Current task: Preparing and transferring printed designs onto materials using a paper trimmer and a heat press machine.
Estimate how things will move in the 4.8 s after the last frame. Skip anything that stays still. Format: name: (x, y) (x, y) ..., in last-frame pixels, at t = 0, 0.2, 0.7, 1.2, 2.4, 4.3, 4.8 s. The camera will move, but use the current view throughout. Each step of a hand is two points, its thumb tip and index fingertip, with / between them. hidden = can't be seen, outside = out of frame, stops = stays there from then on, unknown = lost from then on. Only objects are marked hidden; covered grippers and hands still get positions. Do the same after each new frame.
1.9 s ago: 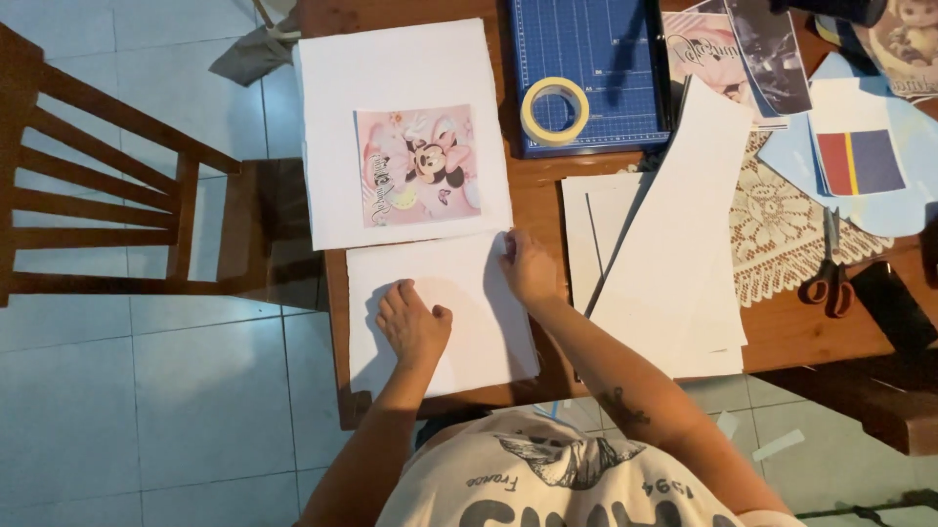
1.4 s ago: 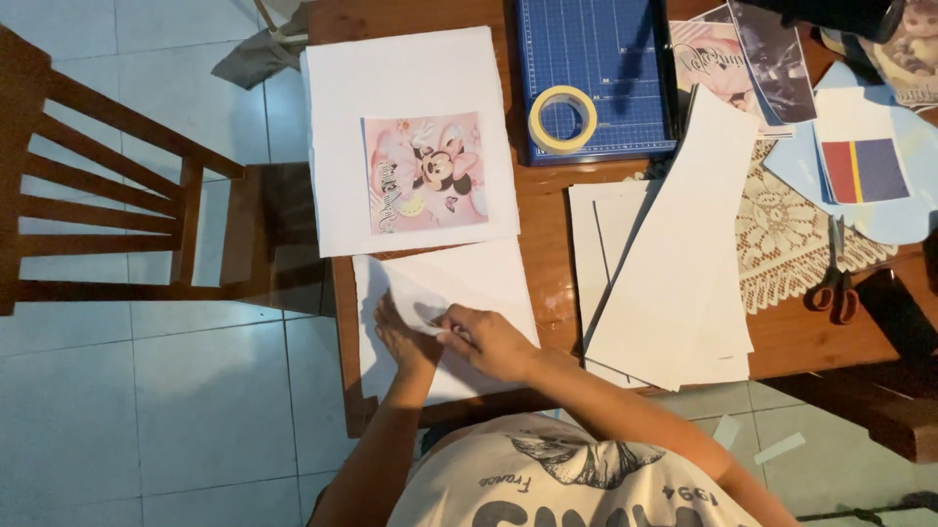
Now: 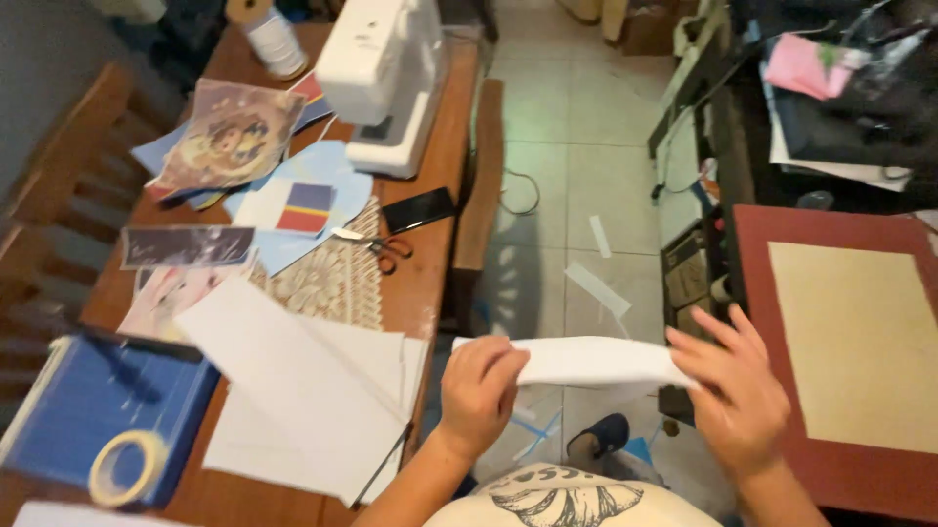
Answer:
white fabric square: (586, 362) (631, 315) (772, 346) (852, 334) (809, 346) hidden hidden
left hand: (518, 374)/(524, 366) (590, 351)/(592, 345) (713, 284)/(708, 286) (857, 252)/(861, 241) (783, 275)/(778, 273) outside outside
right hand: (693, 394)/(671, 372) (718, 391)/(702, 383) (852, 388)/(841, 385) (918, 395)/(926, 406) (874, 413)/(877, 427) unknown

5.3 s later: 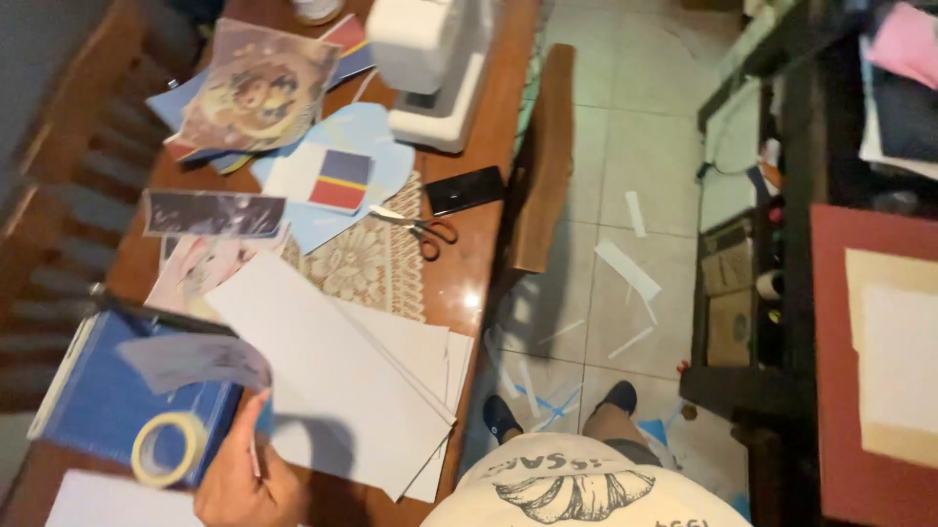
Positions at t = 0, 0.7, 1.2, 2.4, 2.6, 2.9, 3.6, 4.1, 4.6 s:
white fabric square: (901, 359) (901, 359) outside outside stops
Minnie Mouse transfer sheet with blue back: (198, 363) (871, 297) (841, 270) (912, 274) (901, 313) (919, 351) (903, 349) stops
left hand: (254, 451)/(261, 400) (785, 276)/(807, 274) (791, 257)/(801, 254) outside/(932, 250) outside (895, 251)/(877, 255) (842, 258)/(824, 257) (836, 260)/(817, 258) (834, 262)/(814, 260)
right hand: (635, 513)/(629, 515) (785, 441)/(777, 443) (896, 401)/(896, 400) (886, 329)/(896, 319) (929, 357)/(921, 360) outside outside/(930, 408) (936, 399)/(926, 414) (933, 399)/(926, 415)

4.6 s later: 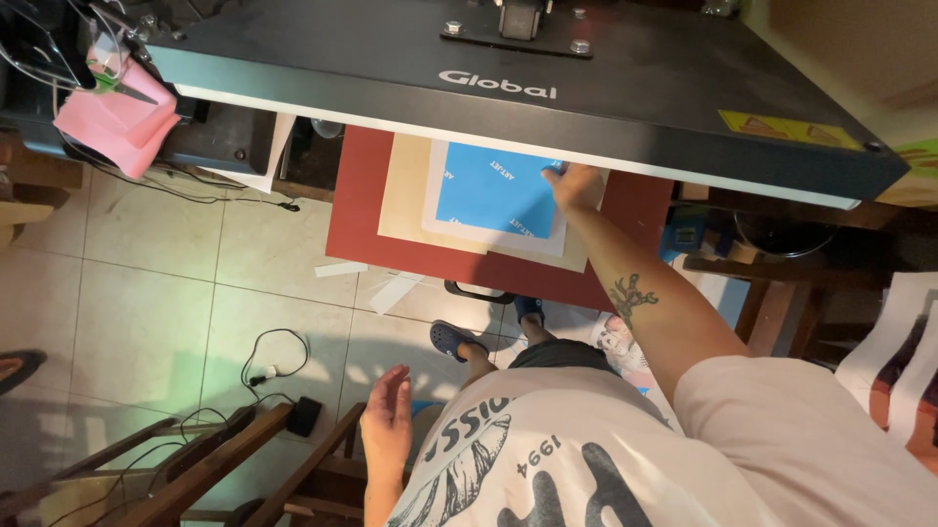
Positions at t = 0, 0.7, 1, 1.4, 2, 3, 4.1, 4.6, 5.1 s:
black heat press lid: (513, 81) (513, 81) (513, 81) (513, 81) (513, 81) (513, 81) hidden hidden (482, 164)
left hand: (404, 384)/(401, 369) (406, 381)/(402, 366) (408, 379)/(404, 363) (408, 382)/(405, 367) (408, 383)/(406, 366) (409, 383)/(406, 367) (396, 379)/(394, 361) (394, 396)/(392, 378) outside/(516, 22)
right hand: (543, 170)/(559, 178) (519, 198)/(523, 180) (481, 245)/(486, 209) stops

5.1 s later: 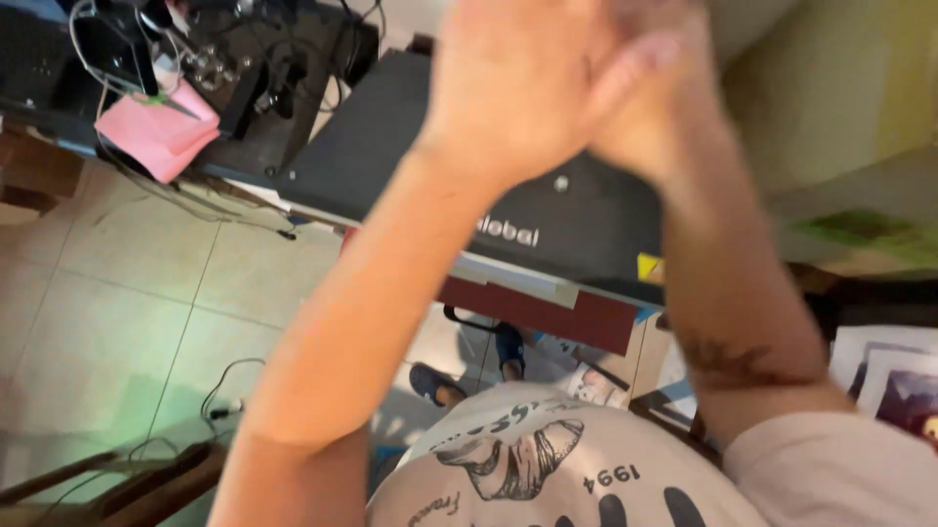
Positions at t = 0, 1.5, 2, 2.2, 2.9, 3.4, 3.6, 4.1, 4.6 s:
black heat press lid: (498, 198) (446, 213) hidden hidden hidden hidden hidden hidden hidden
left hand: (678, 43)/(573, 71) (488, 315)/(486, 293) outside outside outside outside outside outside outside

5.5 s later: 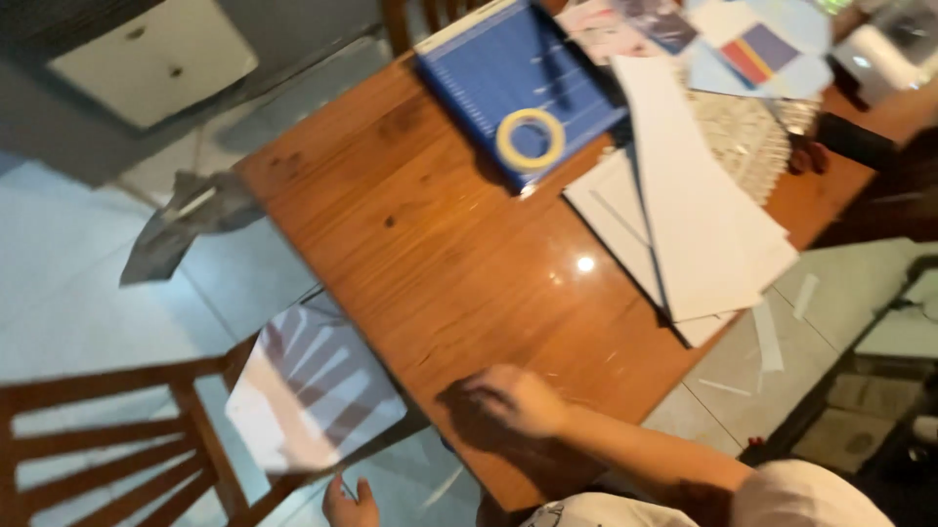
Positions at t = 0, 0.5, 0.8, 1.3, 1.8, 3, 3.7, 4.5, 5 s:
pile of long and rectangular white sheets: (682, 205) (669, 209) (658, 210) (657, 240) (547, 254) (337, 232) (318, 237) stops
blue paper trimmer: (520, 91) (520, 91) (520, 91) (520, 91) (520, 91) (598, 106) (790, 193) (642, 236) (635, 217)
roll of masking tape: (531, 139) (531, 139) (531, 139) (531, 139) (531, 139) (531, 139) (584, 223) (512, 163) (512, 163)
pile of pink and black printed sheets: (627, 26) (627, 26) (627, 26) (627, 26) (627, 26) (627, 26) (627, 26) (659, 62) (672, 7)
left hand: (360, 473)/(337, 468) (650, 259)/(628, 235) (674, 208)/(639, 195) (631, 237)/(589, 249) (557, 311)/(501, 318) (535, 238)/(478, 208) (633, 221)/(574, 189) (664, 196)/(620, 179) (659, 197)/(633, 172)
right hand: (478, 396)/(464, 388) (683, 179)/(712, 158) (691, 164)/(703, 153) (727, 188)/(729, 178) (697, 222)/(680, 170) outside outside (660, 155)/(656, 117) (663, 83)/(649, 62)

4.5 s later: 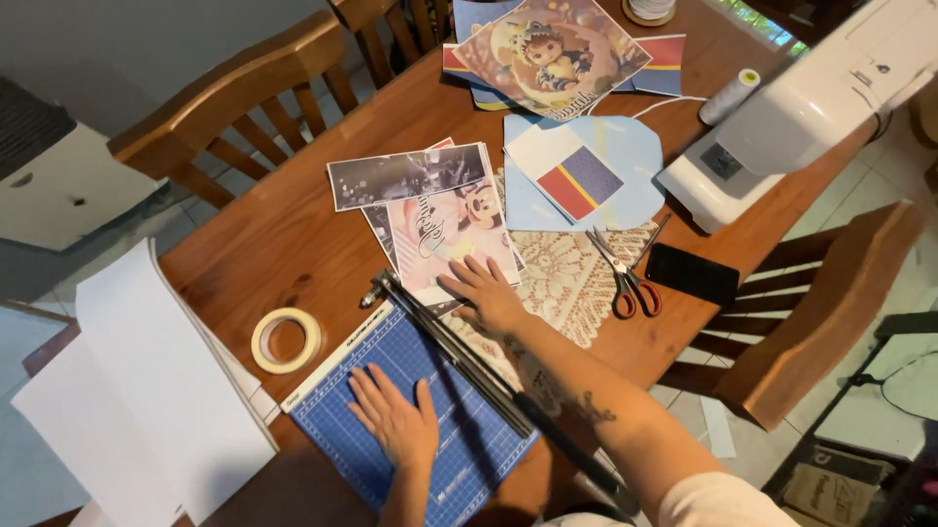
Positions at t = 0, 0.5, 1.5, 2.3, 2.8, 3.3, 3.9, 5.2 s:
blue paper trimmer: (413, 417) (405, 396) (398, 404) stops
pile of pink and black printed sheets: (437, 220) (436, 169) (468, 178) stops
half-white sheets with red, yellow and blue print: (564, 173) (564, 173) (557, 296) (562, 308) (572, 300) (554, 272) (580, 260) (580, 260)
left hand: (421, 382)/(369, 368) (427, 376)/(390, 355) (550, 373)/(534, 349) (535, 349)/(533, 347) (546, 341)/(546, 342) (540, 359)/(539, 364) (542, 401)/(530, 402) (534, 401)/(520, 397)
right hand: (454, 311)/(439, 276) (451, 236)/(446, 209) (601, 321)/(593, 321) (569, 357)/(571, 338) (593, 334)/(584, 325) (587, 324)/(577, 314) (575, 330)/(575, 331) (595, 334)/(599, 334)

